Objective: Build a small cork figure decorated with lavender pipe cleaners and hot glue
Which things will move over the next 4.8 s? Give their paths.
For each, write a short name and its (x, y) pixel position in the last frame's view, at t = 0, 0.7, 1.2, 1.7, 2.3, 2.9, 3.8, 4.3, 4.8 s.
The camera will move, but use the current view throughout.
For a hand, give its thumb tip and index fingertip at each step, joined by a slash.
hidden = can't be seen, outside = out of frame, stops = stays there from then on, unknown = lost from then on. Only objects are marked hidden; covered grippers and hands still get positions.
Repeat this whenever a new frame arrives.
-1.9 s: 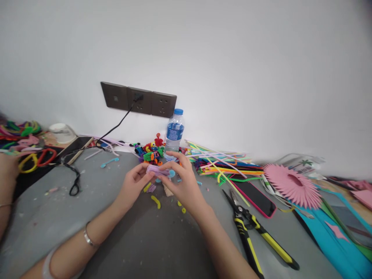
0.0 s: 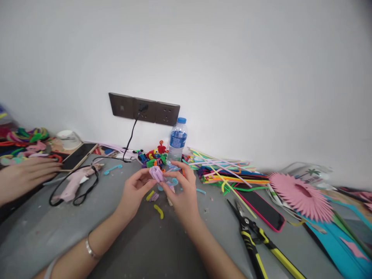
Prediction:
lavender pipe-cleaner-covered cork body: (156, 174) (155, 175) (154, 177) (149, 173) (147, 171) (150, 170) (154, 174) (154, 176) (160, 178)
left hand: (156, 179)/(155, 172) (158, 182)/(154, 175) (159, 185)/(155, 175) (148, 171)/(147, 167) (147, 169)/(147, 166) (152, 171)/(148, 164) (154, 174)/(152, 168) (154, 175)/(153, 170) (160, 179)/(157, 170)
right hand: (163, 180)/(164, 177) (164, 182)/(161, 181) (163, 183)/(160, 183) (179, 172)/(178, 160) (206, 160)/(208, 162) (218, 158)/(225, 165) (211, 160)/(222, 167) (203, 164)/(212, 168) (173, 178)/(169, 173)

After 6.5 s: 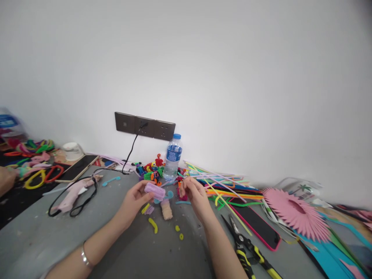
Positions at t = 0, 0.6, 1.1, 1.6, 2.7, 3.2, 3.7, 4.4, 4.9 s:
lavender pipe-cleaner-covered cork body: (155, 191) (155, 192) (160, 197) (162, 196) (162, 198) (161, 196) (159, 195) (160, 200) (162, 199)
left hand: (155, 192)/(154, 186) (154, 194)/(153, 186) (160, 202)/(159, 191) (160, 198)/(158, 189) (159, 200)/(154, 196) (157, 197)/(153, 189) (158, 197)/(156, 189) (160, 205)/(159, 197) (160, 205)/(159, 198)
right hand: (186, 179)/(186, 190) (182, 189)/(183, 192) (166, 205)/(166, 191) (167, 202)/(170, 194) (169, 202)/(172, 199) (168, 202)/(171, 200) (164, 204)/(169, 201) (165, 205)/(164, 204) (165, 204)/(166, 204)

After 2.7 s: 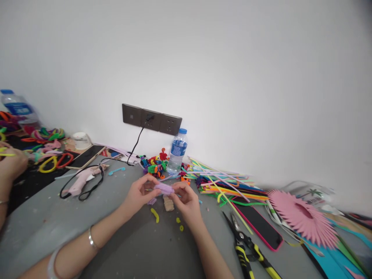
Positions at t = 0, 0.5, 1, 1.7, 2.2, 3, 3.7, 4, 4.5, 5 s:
left hand: (161, 191)/(157, 187) (160, 188)/(156, 180) (161, 188)/(159, 181) (162, 196)/(162, 188) (162, 196)/(162, 189) (162, 194)/(163, 189) (162, 195)/(162, 188) (160, 195)/(160, 188) (163, 195)/(163, 191) (163, 196)/(163, 193)
right hand: (171, 194)/(174, 191) (170, 194)/(173, 192) (167, 195)/(171, 193) (168, 196)/(166, 195) (167, 195)/(169, 196) (168, 194)/(166, 195) (168, 194)/(167, 192) (163, 198)/(167, 191) (167, 196)/(167, 195) (166, 196)/(169, 183)

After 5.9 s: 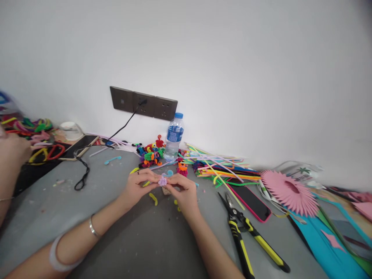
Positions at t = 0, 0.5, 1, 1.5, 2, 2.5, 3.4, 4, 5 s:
left hand: (159, 184)/(160, 183) (159, 184)/(161, 183) (159, 182)/(164, 177) (159, 179)/(159, 173) (157, 179)/(161, 170) (158, 177)/(157, 171) (159, 173)/(158, 169) (159, 177)/(156, 176) (160, 178)/(157, 180)
right hand: (164, 183)/(163, 185) (163, 183)/(163, 186) (162, 183)/(164, 179) (165, 178)/(166, 178) (168, 177)/(169, 173) (169, 177)/(170, 174) (171, 174)/(170, 173) (170, 177)/(169, 180) (173, 174)/(172, 178)

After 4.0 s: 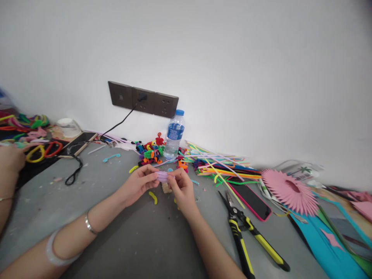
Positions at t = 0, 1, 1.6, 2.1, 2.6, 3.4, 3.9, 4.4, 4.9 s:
lavender pipe-cleaner-covered cork body: (163, 177) (165, 179) (159, 189) (140, 174) (124, 158) (127, 161) (139, 180) (157, 201) (159, 209)
long lavender pipe cleaner: (223, 166) (223, 166) (223, 166) (223, 166) (223, 166) (223, 166) (226, 166) (246, 160) (209, 165)
left hand: (159, 175)/(156, 174) (160, 177)/(156, 179) (169, 202)/(168, 188) (157, 177)/(147, 185) (139, 155)/(131, 167) (142, 157)/(138, 170) (158, 187)/(145, 191) (173, 208)/(169, 209) (172, 207)/(168, 198)
right hand: (170, 176)/(169, 178) (174, 173)/(172, 176) (171, 180)/(163, 183) (200, 166)/(187, 168) (191, 166)/(186, 165) (208, 163)/(202, 159) (218, 166)/(212, 159) (243, 158)/(246, 154) (209, 155)/(210, 174)

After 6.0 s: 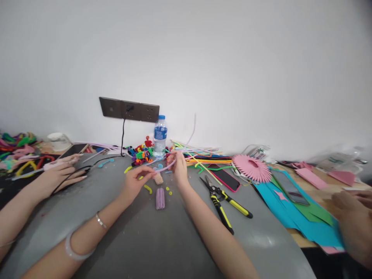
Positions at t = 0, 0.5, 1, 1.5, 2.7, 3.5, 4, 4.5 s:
long lavender pipe cleaner: (182, 150) (173, 157) (189, 161) (170, 155) (180, 149) (168, 141) (188, 162) (178, 150)
left hand: (154, 173)/(153, 173) (155, 175)/(153, 178) (152, 168)/(152, 168) (161, 182)/(159, 185) (156, 173)/(155, 175) (158, 177)/(157, 180) (151, 166)/(150, 171) (160, 179)/(155, 184)
right hand: (177, 150)/(171, 155) (165, 165)/(163, 166) (167, 166)/(164, 166) (163, 170)/(160, 171) (167, 166)/(164, 166) (164, 168)/(161, 169) stops

